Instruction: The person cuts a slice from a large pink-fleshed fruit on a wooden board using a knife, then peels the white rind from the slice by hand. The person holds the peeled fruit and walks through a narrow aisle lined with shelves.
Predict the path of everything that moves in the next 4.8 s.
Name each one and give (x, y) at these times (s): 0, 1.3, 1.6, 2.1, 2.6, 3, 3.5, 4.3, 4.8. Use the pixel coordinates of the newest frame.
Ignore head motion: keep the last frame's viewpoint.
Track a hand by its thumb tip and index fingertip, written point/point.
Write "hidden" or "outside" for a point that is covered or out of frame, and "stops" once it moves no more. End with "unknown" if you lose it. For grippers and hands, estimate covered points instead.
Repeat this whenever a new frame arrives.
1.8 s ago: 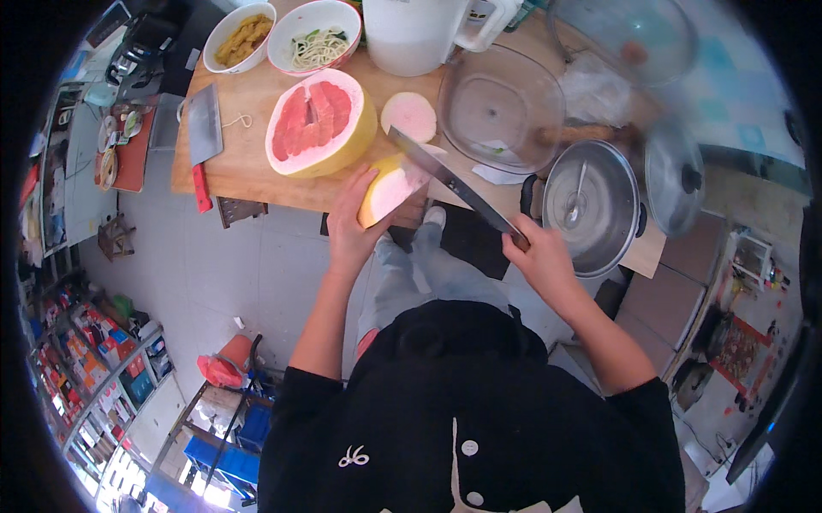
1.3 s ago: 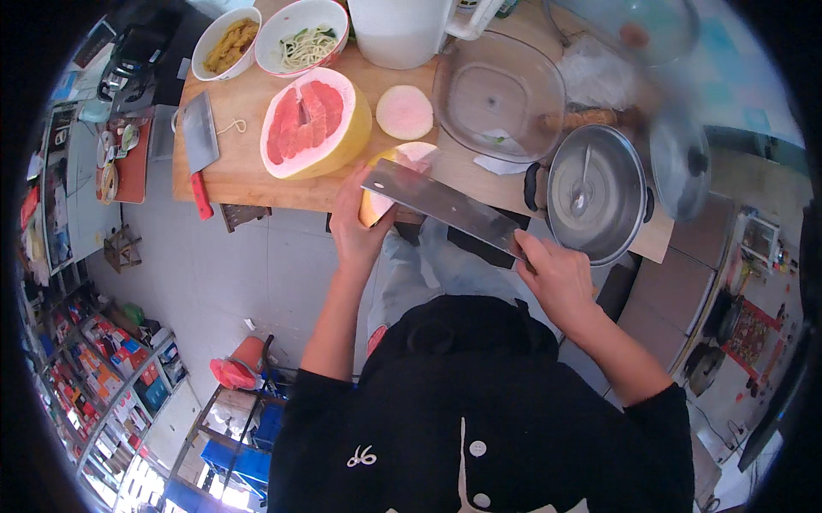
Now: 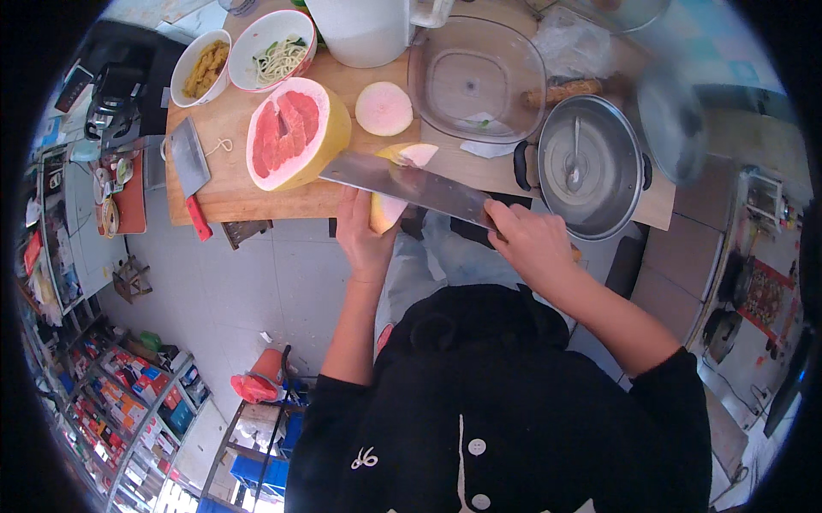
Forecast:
large cleaver with wooden handle: (417, 190) (499, 168) (519, 108) (508, 107) (531, 125) (505, 191) (486, 207) (465, 194) (432, 181)
thick pink pomelo slice: (392, 192) (379, 191) (375, 210) (353, 224) (378, 207) (388, 187) (393, 195) (403, 214) (408, 215)
left hand: (396, 208)/(367, 179) (375, 211)/(345, 173) (348, 223)/(333, 198) (345, 251)/(307, 212) (382, 231)/(354, 196) (395, 211)/(369, 177) (401, 215)/(378, 188) (424, 236)/(432, 216) (436, 248)/(447, 232)
right hand: (494, 232)/(493, 213) (555, 242)/(554, 218) (561, 180)/(559, 139) (557, 170)/(554, 139) (572, 200)/(579, 198) (560, 265)/(567, 261) (539, 270)/(553, 269) (521, 250)/(539, 249) (481, 213)/(499, 211)

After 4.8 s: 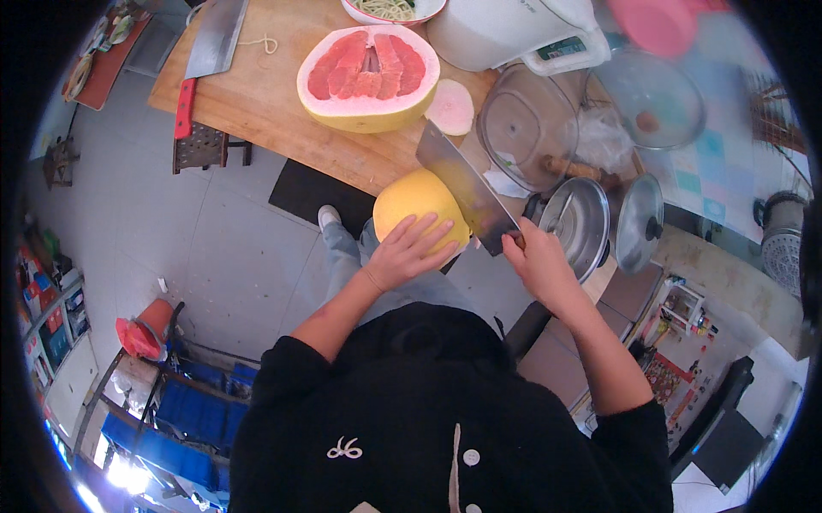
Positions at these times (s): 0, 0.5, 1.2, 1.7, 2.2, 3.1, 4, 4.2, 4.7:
large cleaver with wooden handle: (470, 192) (458, 192) (523, 235) (509, 230) (480, 203) (519, 202) (536, 145) (544, 144) (442, 349)
thick pink pomelo slice: (419, 212) (413, 211) (438, 184) (432, 184) (428, 205) (430, 193) (461, 179) (454, 205) (207, 363)
left hand: (432, 253)/(452, 243) (423, 255)/(444, 251) (431, 217)/(441, 187) (439, 219)/(450, 199) (441, 250)/(447, 249) (422, 242)/(438, 240) (429, 204)/(451, 152) (437, 249)/(422, 172) (203, 400)/(181, 331)
right hand: (506, 238)/(516, 242) (490, 232)/(498, 233) (539, 311)/(545, 318) (533, 300)/(538, 305) (520, 259)/(531, 261) (546, 276)/(553, 277) (539, 194)/(541, 173) (545, 191)/(551, 161) (224, 365)/(189, 301)

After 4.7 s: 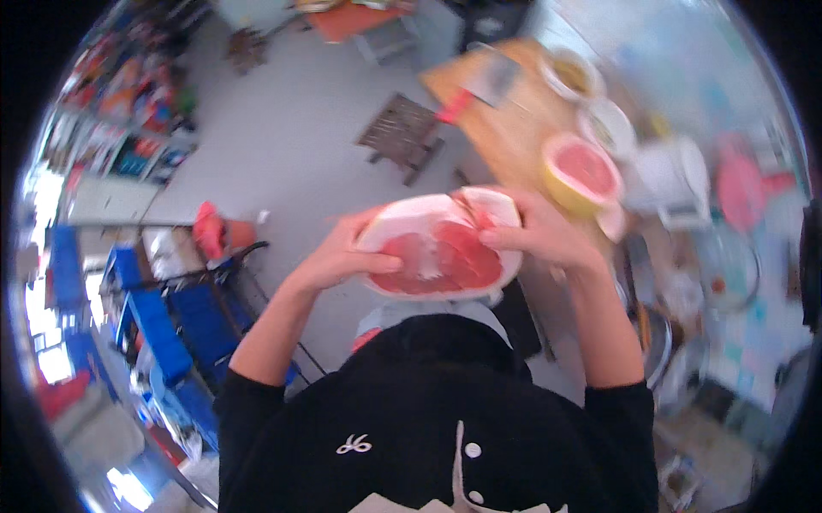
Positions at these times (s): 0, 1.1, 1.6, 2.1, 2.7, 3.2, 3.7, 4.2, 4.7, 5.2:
thick pink pomelo slice: (437, 246) (192, 159) (143, 144) (143, 138) (139, 142) (137, 146) (139, 156) (142, 161) (138, 161) (165, 153)
large piece of pomelo rind: hidden hidden hidden hidden hidden (124, 137) (124, 148) (126, 153) (117, 150) (97, 168)
left hand: (401, 268)/(413, 218) (176, 155)/(188, 158) (136, 146)/(145, 149) (141, 160)/(149, 154) (132, 165)/(141, 157) (137, 171)/(145, 164) (143, 181)/(148, 174) (151, 188)/(155, 178) (158, 190)/(157, 179) (166, 162)/(166, 168)
right hand: (483, 247)/(464, 202) (193, 133)/(195, 138) (142, 128)/(146, 131) (130, 130)/(135, 135) (134, 130)/(138, 131) (125, 131)/(128, 140) (124, 140)/(128, 152) (126, 146)/(128, 162) (118, 143)/(118, 152) (103, 165)/(98, 173)

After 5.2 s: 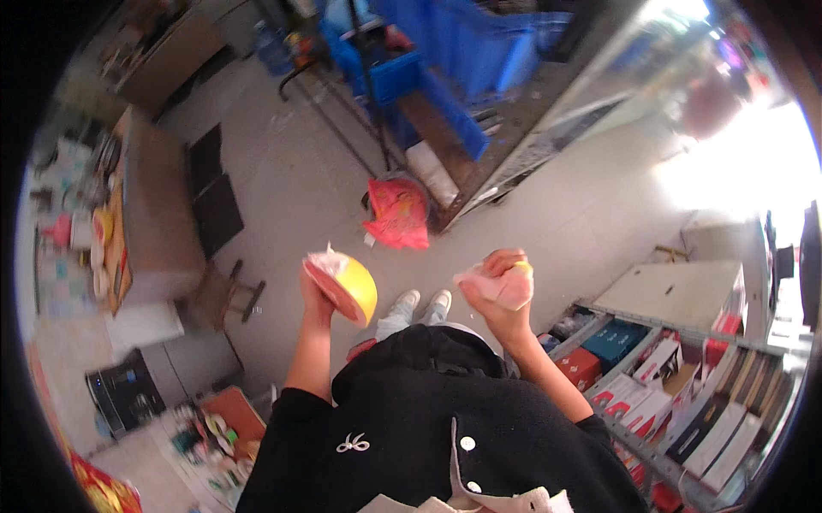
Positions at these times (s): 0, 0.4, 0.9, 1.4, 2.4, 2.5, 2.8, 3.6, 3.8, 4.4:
thick pink pomelo slice: (340, 285) (323, 273) (317, 243) (369, 226) (390, 281) (391, 280) (395, 279) (402, 271) (403, 271) (397, 267)
large piece of pomelo rind: (498, 285) (406, 176) hidden hidden hidden hidden hidden hidden hidden hidden
left hand: (307, 261)/(325, 257) (271, 255)/(291, 243) (267, 224)/(286, 213) (299, 171)/(342, 174) (371, 231)/(381, 249) (371, 231)/(382, 249) (374, 230)/(382, 250) (385, 233)/(387, 257) (382, 237)/(384, 260) (394, 242)/(393, 256)
right hand: (458, 285)/(485, 268) (399, 186)/(435, 145) (406, 240)/(412, 200) (394, 280)/(408, 207) (414, 302)/(410, 291) (414, 301)/(410, 291) (415, 297)/(410, 286) (418, 300)/(416, 271) (419, 300)/(417, 274) (412, 298)/(400, 278)

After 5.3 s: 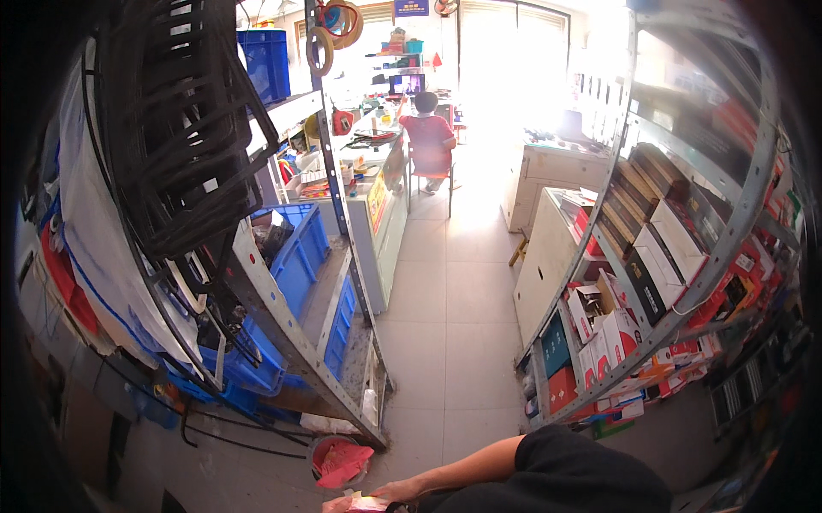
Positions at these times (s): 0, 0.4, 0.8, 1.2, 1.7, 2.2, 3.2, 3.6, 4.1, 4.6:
thick pink pomelo slice: (367, 504) (364, 503) (359, 508) (364, 509) (365, 508) (365, 508) (368, 504) outside outside (332, 504)
small piece of pomelo rind: hidden hidden hidden hidden hidden (370, 493) (391, 484) (398, 450) (341, 449) hidden
left hand: (343, 490)/(353, 491) (340, 492)/(349, 491) (336, 505)/(344, 500) (343, 508)/(349, 506) (339, 501)/(346, 504) (352, 490)/(363, 503) (359, 484)/(379, 499) (312, 506)/(332, 506) outside (298, 490)/(313, 480)
right hand: (375, 509)/(366, 509) (371, 503)/(369, 503) (365, 500)/(368, 498) (369, 497)/(379, 498) (372, 501)/(381, 505) (365, 495)/(374, 493) (382, 493)/(385, 491) (396, 441)/(394, 446) (359, 457)/(361, 457) (356, 476)/(344, 470)

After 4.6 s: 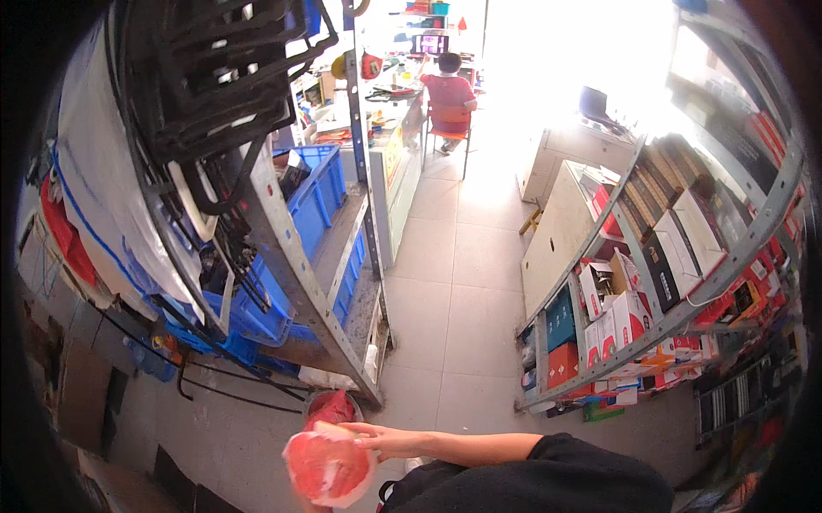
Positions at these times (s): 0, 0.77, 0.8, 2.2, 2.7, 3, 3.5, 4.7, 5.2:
thick pink pomelo slice: (329, 466) (401, 452) (401, 452) (399, 453) (408, 454) (408, 452) (412, 453) (386, 455) (390, 455)
left hand: (295, 450)/(311, 439) (381, 424)/(390, 428) (380, 424)/(390, 427) (394, 429)/(394, 430) (405, 438)/(407, 439) (400, 434)/(401, 436) (404, 438)/(404, 439) (382, 438)/(370, 447) (399, 444)/(377, 448)
right hand: (357, 436)/(344, 429) (411, 409)/(394, 435) (410, 410)/(393, 435) (398, 430)/(395, 438) (405, 438)/(404, 449) (407, 435)/(403, 446) (409, 437)/(410, 448) (380, 444)/(385, 449) (377, 450)/(380, 445)

